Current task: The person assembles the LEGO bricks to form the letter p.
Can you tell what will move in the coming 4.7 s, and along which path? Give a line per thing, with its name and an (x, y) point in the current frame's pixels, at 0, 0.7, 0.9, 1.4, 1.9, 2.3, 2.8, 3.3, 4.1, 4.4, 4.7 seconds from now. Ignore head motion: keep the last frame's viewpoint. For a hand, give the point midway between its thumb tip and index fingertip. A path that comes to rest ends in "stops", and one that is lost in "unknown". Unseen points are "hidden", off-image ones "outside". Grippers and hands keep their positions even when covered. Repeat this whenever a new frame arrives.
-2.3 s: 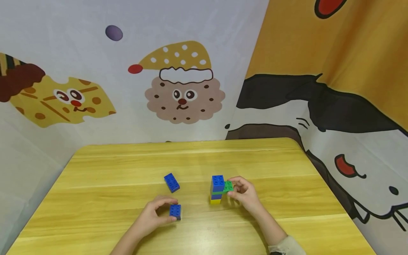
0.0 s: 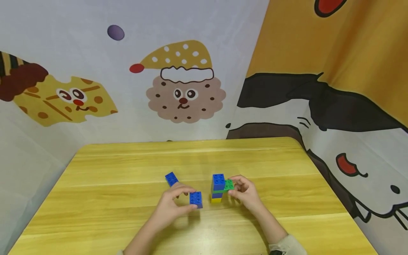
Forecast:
square blue LEGO brick: (196, 200) (210, 189) (214, 186) (223, 183) (231, 178) (234, 177) (234, 178) stops
left hand: (198, 200) (213, 189) (217, 186) (227, 183) (234, 177) (236, 177) (236, 178) stops

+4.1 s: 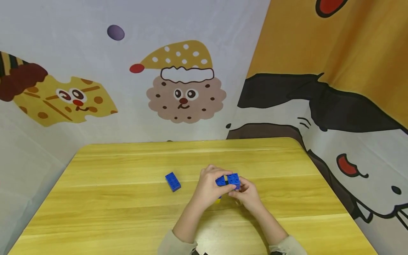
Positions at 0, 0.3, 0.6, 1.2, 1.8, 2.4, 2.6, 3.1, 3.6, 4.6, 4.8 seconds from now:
left hand: (236, 180) (237, 182) (237, 181) (237, 180) (233, 178) (220, 177) (216, 177) (199, 179) (183, 182) (171, 180) (170, 179)

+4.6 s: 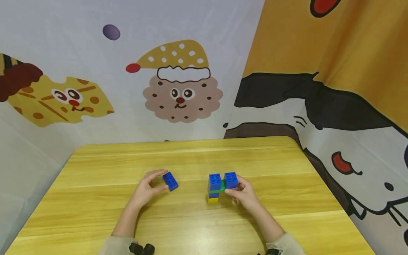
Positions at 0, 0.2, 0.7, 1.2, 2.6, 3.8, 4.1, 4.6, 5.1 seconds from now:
long flat blue LEGO brick: (170, 181) (170, 181) (169, 182) (170, 184) (173, 180) (188, 173) (194, 170) (208, 170) (214, 172)
left hand: (168, 179) (168, 178) (170, 180) (171, 182) (171, 181) (188, 176) (196, 175) (209, 174) (215, 175)

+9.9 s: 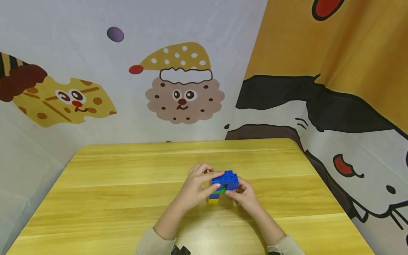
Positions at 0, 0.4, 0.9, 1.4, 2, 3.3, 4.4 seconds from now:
square blue LEGO brick: (233, 184) (233, 185) (234, 185) (233, 184) (230, 183) (225, 183) (220, 186)
long flat blue LEGO brick: (223, 177) (223, 178) (222, 178) (221, 176) (219, 173) (214, 174) (210, 178)
yellow, blue and green LEGO stack: (216, 193) (216, 194) (216, 193) (215, 194) (214, 198) (212, 201) (209, 203)
left hand: (223, 180) (222, 179) (215, 180) (214, 178) (211, 175) (208, 176) (205, 182)

